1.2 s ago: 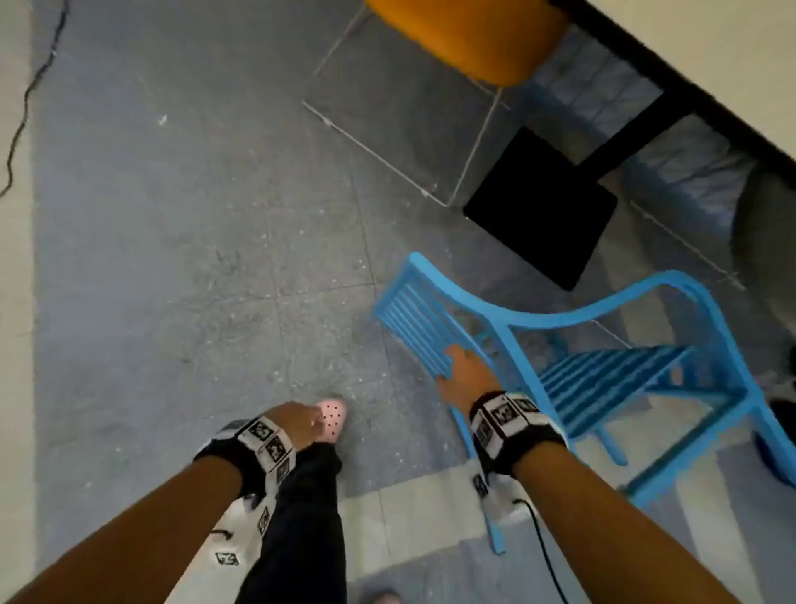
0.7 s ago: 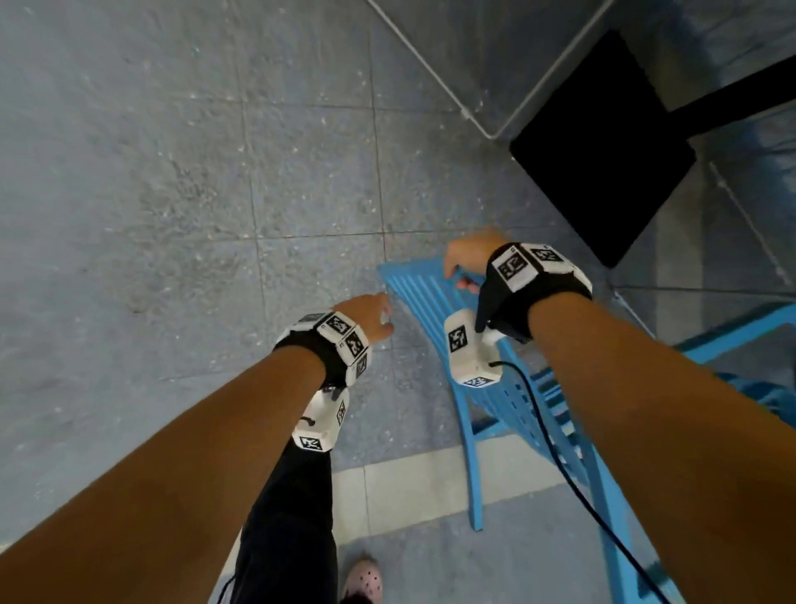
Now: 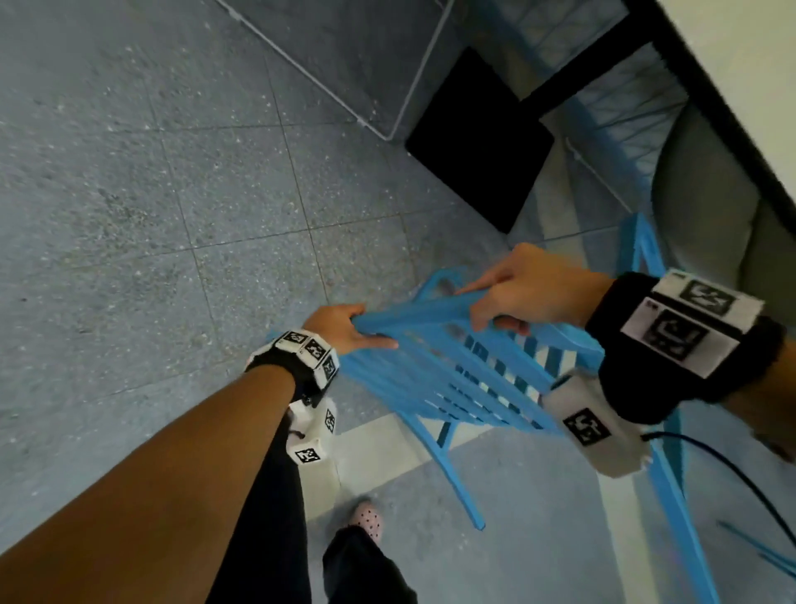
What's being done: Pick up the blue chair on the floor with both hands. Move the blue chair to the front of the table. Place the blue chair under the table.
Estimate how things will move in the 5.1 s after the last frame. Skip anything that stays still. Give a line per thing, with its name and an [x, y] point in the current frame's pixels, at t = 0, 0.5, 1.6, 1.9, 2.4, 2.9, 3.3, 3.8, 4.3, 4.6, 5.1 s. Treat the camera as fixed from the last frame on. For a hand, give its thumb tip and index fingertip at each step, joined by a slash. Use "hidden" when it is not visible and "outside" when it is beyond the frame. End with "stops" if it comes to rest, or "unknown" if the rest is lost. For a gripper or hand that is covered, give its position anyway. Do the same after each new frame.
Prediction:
blue slatted armchair: [510, 386] outside outside outside outside outside outside [685, 464] [670, 385] [706, 416] [726, 402]
left hand: [403, 345]/[374, 334] [618, 599]/[548, 523] outside outside outside outside outside [511, 497]/[504, 483] [534, 396]/[507, 374] [544, 399]/[524, 392] [544, 369]/[550, 385]
right hand: [472, 320]/[475, 320] outside outside outside outside outside outside [639, 562]/[672, 548] [673, 492]/[699, 511] [721, 554]/[712, 537] [765, 554]/[708, 502]

